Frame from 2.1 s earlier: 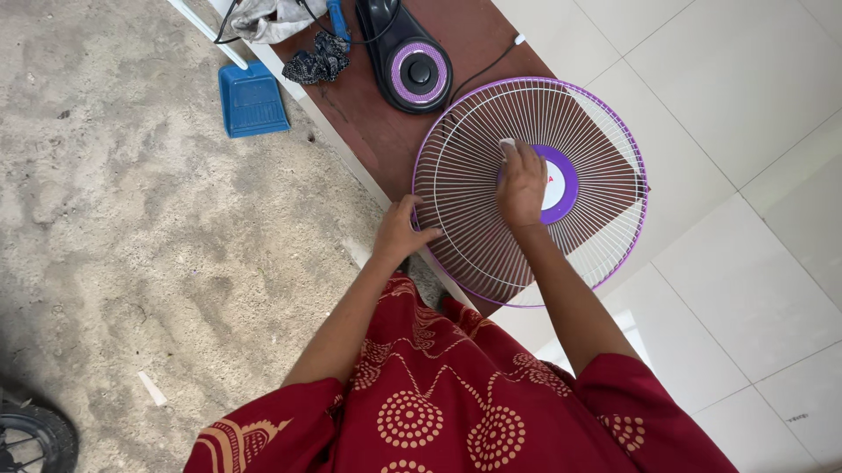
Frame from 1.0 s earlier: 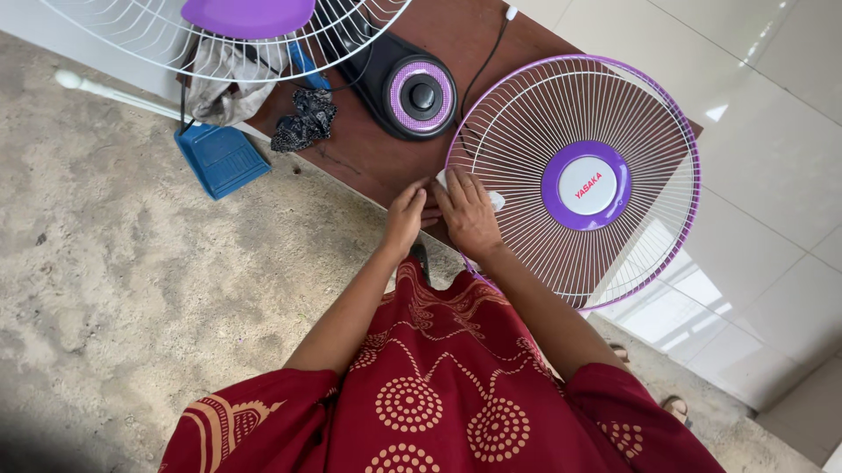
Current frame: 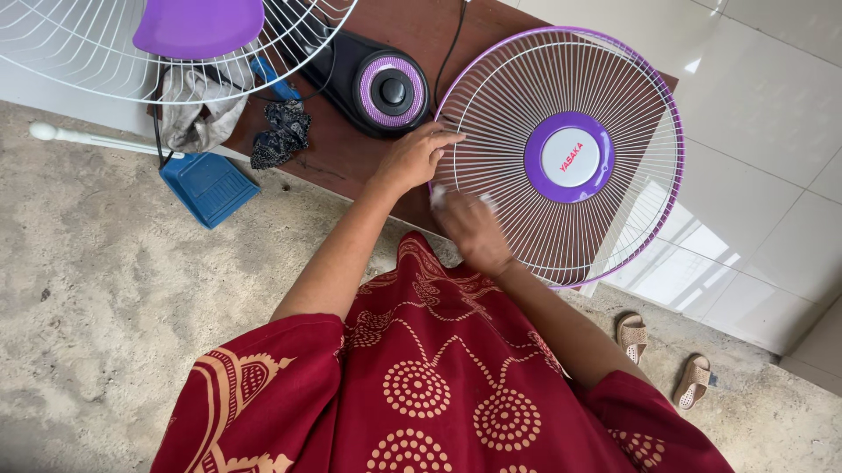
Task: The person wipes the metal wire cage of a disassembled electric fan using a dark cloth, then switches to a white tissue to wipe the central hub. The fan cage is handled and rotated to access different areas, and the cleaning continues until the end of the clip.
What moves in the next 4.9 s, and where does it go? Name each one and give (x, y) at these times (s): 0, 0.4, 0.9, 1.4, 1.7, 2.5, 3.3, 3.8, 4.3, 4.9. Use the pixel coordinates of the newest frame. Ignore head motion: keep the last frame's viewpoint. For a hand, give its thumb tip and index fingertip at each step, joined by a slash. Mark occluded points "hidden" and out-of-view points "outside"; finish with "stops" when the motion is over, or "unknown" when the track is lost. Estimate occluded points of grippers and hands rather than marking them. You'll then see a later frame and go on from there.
white wire fan cage with purple rim and hub: (567, 158) (563, 163) (548, 168) (542, 162) (534, 163) (537, 170) (531, 179) (531, 176) (524, 170) (517, 167)
crumpled white tissue: (460, 198) (455, 151) (485, 159) (428, 139) (503, 132) (424, 118) (449, 113) (499, 127) (461, 88) (456, 84)
left hand: (443, 154)/(463, 134) (441, 167)/(448, 141) (499, 192)/(488, 153) (427, 164)/(433, 145) (482, 158)/(503, 132) (422, 142)/(429, 110) (437, 132)/(459, 106) (484, 145)/(507, 130) (443, 112)/(468, 80) (441, 110)/(466, 79)
right hand: (458, 218)/(438, 206) (469, 174)/(460, 154) (516, 164)/(526, 140) (514, 167)/(515, 139) (509, 166)/(514, 138) (511, 176)/(523, 143) (508, 186)/(513, 154) (509, 182)/(516, 148) (512, 179)/(526, 151) (549, 190)/(588, 175)

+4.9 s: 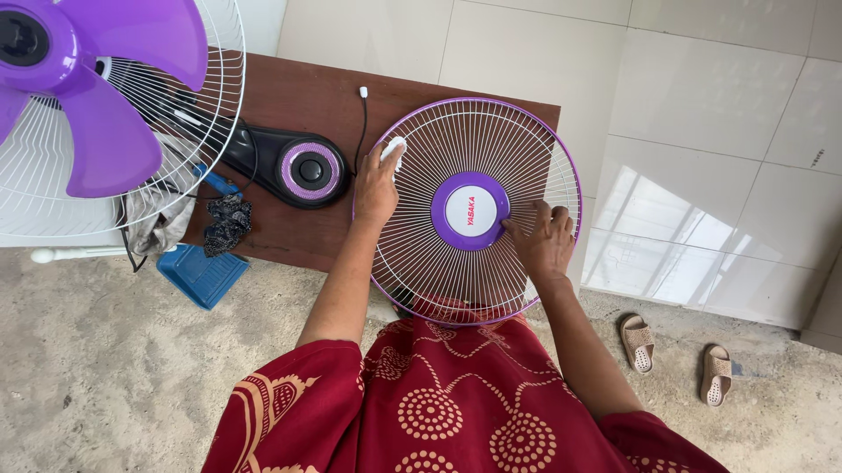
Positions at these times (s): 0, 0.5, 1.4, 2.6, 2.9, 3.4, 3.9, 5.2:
white wire fan cage with purple rim and hub: (470, 210) (469, 207) (466, 180) (460, 199) (456, 203) (452, 201) (452, 202) (465, 197)
crumpled white tissue: (393, 150) (391, 149) (370, 173) (430, 168) (383, 120) (454, 158) (396, 91) (457, 146)
left hand: (387, 175)/(400, 144) (387, 173)/(398, 142) (377, 206)/(375, 172) (416, 182)/(440, 166) (369, 145)/(387, 116) (436, 168)/(462, 161) (385, 110)/(403, 90) (441, 161)/(465, 148)
right hand: (504, 226)/(538, 203) (506, 228)/(535, 202) (506, 172)/(518, 137) (443, 217)/(451, 183) (438, 220)/(445, 187) (434, 218)/(444, 185) (431, 218)/(440, 185) (452, 208)/(479, 173)

